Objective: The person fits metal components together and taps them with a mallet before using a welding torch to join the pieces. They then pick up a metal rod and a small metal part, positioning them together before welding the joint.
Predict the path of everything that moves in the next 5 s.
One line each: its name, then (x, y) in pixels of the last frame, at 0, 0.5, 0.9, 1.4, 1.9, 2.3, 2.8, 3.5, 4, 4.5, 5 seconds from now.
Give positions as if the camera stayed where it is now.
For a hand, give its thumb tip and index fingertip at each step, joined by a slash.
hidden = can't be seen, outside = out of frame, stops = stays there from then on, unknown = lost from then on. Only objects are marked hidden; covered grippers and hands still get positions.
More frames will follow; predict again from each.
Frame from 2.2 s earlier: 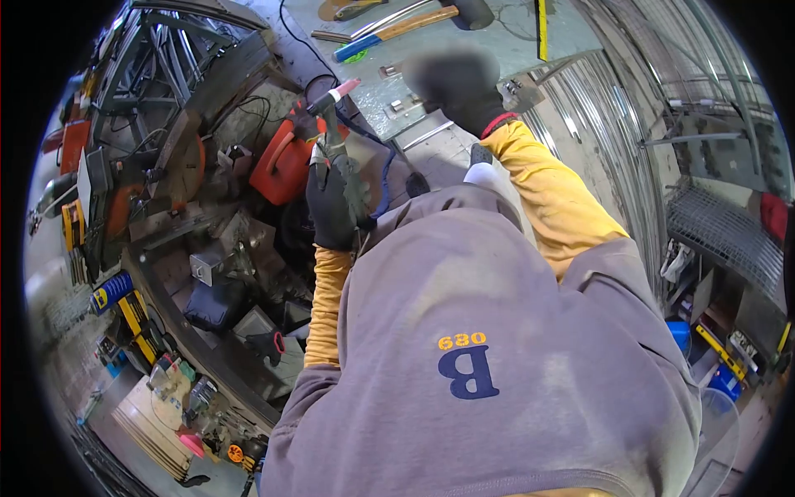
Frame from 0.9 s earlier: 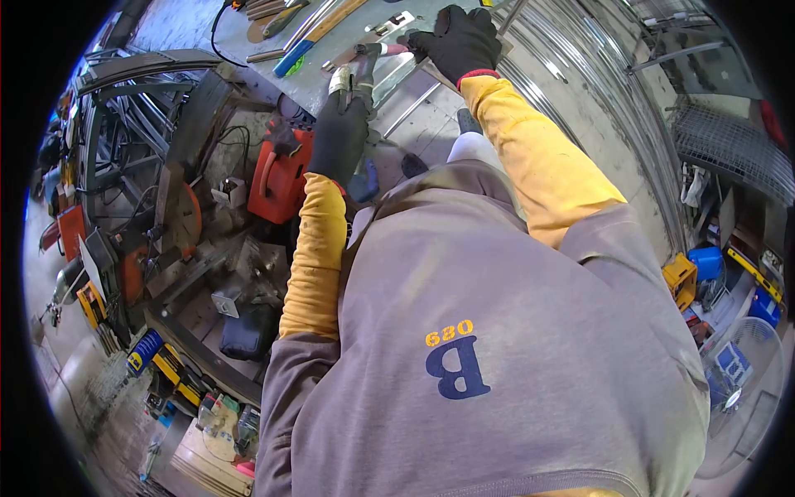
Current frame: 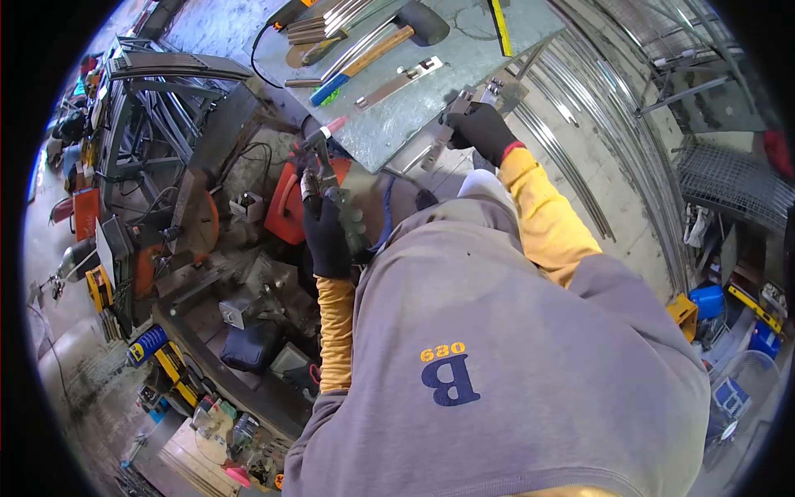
welding torch with pink nozzle: (327, 174) (369, 122) (371, 118) (368, 118) (369, 118) (330, 147) (353, 151) (390, 120) hidden hidden hidden
flat steel bracket with rings: (446, 129) (440, 89) (430, 90) (431, 88) (427, 85) (420, 91) (407, 103) hidden hidden hidden hidden
left hand: (330, 192)/(334, 185) (365, 143)/(360, 125) (369, 140)/(370, 125) (366, 141)/(370, 131) (368, 137)/(369, 127) (330, 161)/(338, 151) (349, 175)/(343, 158) (385, 125)/(385, 118) (403, 118)/(400, 118) (402, 116)/(395, 119) (401, 112)/(393, 109)
right hand: (447, 116)/(445, 124) (430, 70)/(423, 74) (418, 72)/(411, 72) (417, 70)/(410, 71) (416, 67)/(408, 72) (427, 88)/(424, 95) (429, 108)/(434, 120) (440, 75)/(450, 98) (436, 79)/(450, 101) stops

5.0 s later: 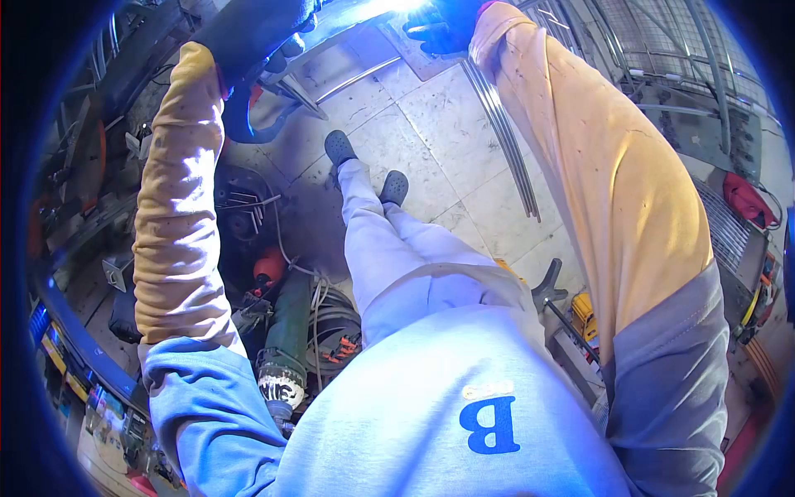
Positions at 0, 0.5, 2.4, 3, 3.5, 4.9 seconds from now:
welding torch with pink nozzle: hidden hidden (266, 43) (57, 263) hidden (95, 150)
flat steel bracket with rings: hidden hidden hidden outside outside (372, 15)
left hand: outside outside (261, 63)/(270, 59) (85, 281)/(98, 248) unknown
right hand: outside/(405, 5) outside/(407, 7) outside/(417, 8) outside/(403, 1) outside/(411, 15) (356, 28)/(347, 38)

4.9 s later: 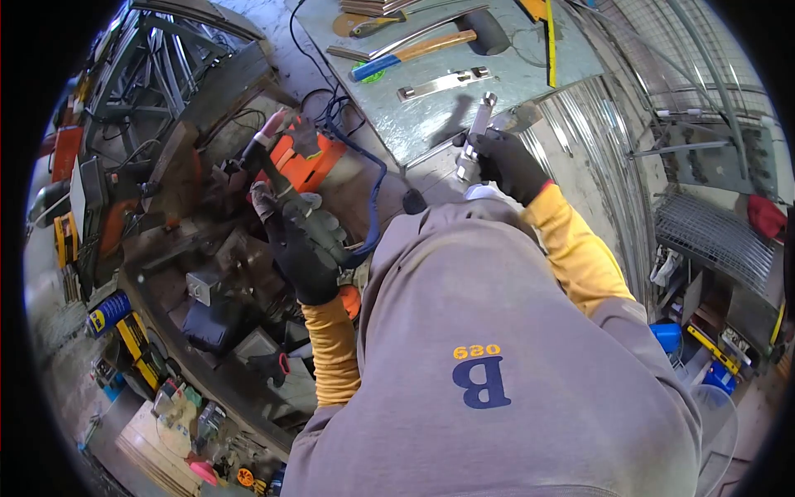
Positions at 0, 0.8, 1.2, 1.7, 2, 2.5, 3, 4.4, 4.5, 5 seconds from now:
welding torch with pink nozzle: (281, 189) (310, 181) (319, 179) (341, 182) (357, 176) (367, 167) (367, 170) (355, 186) (354, 193) (383, 209)
flat steel bracket with rings: (477, 134) (448, 161) (424, 147) (417, 156) (417, 150) (416, 150) (425, 157) (412, 149) (409, 149) (406, 153)
left hand: (286, 212)/(267, 189) (316, 204)/(287, 179) (322, 206)/(323, 190) (346, 205)/(339, 186) (360, 199)/(335, 175) (371, 196)/(359, 174) (368, 198)/(355, 175) (361, 209)/(349, 193) (361, 216)/(347, 200) (396, 221)/(376, 206)
right hand: (469, 144)/(460, 147) (459, 194)/(440, 164) (427, 147)/(418, 155) (417, 146)/(411, 161) (419, 149)/(412, 160) (417, 155)/(410, 156) (426, 154)/(428, 172) (433, 121)/(428, 98) (423, 126)/(399, 104) (417, 129)/(397, 103)

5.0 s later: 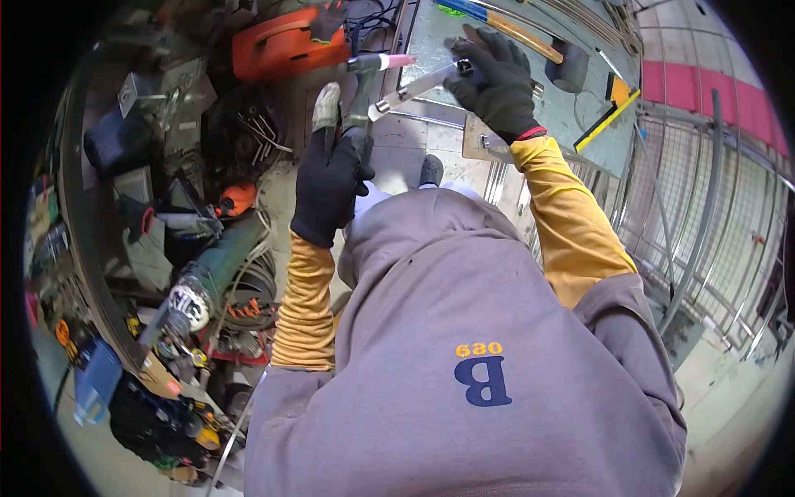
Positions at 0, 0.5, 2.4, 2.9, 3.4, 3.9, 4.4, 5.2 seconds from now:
welding torch with pink nozzle: (358, 114) (418, 107) hidden (422, 93) (420, 92) stops
flat steel bracket with rings: (420, 87) (443, 79) hidden (447, 75) (445, 77) stops
left hand: (361, 135)/(353, 108) (426, 119)/(408, 94) unknown
right hand: (450, 77)/(458, 42) (476, 61)/(496, 24) unknown

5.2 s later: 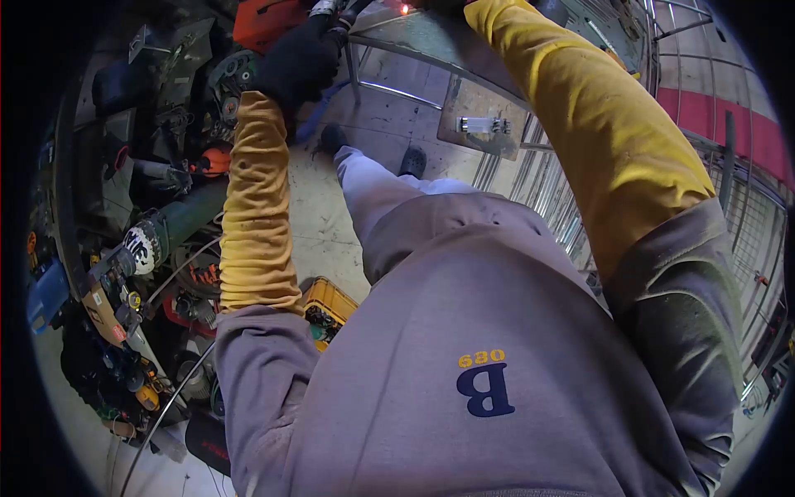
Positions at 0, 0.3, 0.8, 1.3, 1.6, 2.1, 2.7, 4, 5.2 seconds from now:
welding torch with pink nozzle: (344, 22) (343, 28) (345, 27) (347, 25) (347, 23) (341, 33) (206, 167) hidden hidden
flat steel bracket with rings: (383, 20) (383, 19) (382, 20) (382, 19) (382, 19) (379, 19) (353, 21) (378, 24) (411, 51)
left hand: (344, 31)/(337, 26) (344, 36)/(338, 26) (346, 35)/(337, 20) (346, 27)/(340, 3) (344, 38)/(332, 16) (342, 48)/(333, 28) (214, 177)/(234, 159) (382, 77)/(393, 67) (286, 14)/(290, 0)
right hand: outside outside outside outside outside outside outside (403, 33)/(364, 50) (422, 76)/(401, 85)

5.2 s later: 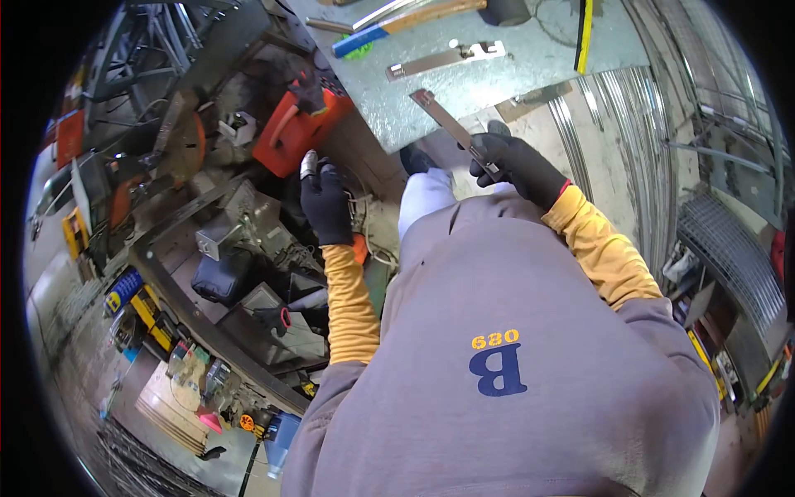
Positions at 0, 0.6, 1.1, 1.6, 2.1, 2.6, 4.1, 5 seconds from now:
flat steel bracket with rings: (456, 134) (519, 115) (539, 108) (523, 105) (526, 74) (504, 72) (522, 120) (521, 111)
short steel rod: hidden hidden hidden hidden hidden hidden (453, 158) (475, 126)
left hand: (329, 168)/(315, 153) (440, 102)/(439, 73) (469, 105)/(454, 66) (389, 35)/(378, 22) (452, 50)/(440, 24) outside (428, 206)/(431, 186) (459, 166)/(459, 155)
right hand: (480, 144)/(469, 154) (567, 117)/(550, 132) (595, 116)/(561, 119) (550, 108)/(539, 87) (554, 56)/(554, 41) (525, 47)/(536, 21) (522, 53)/(530, 44) (521, 51)/(528, 47)

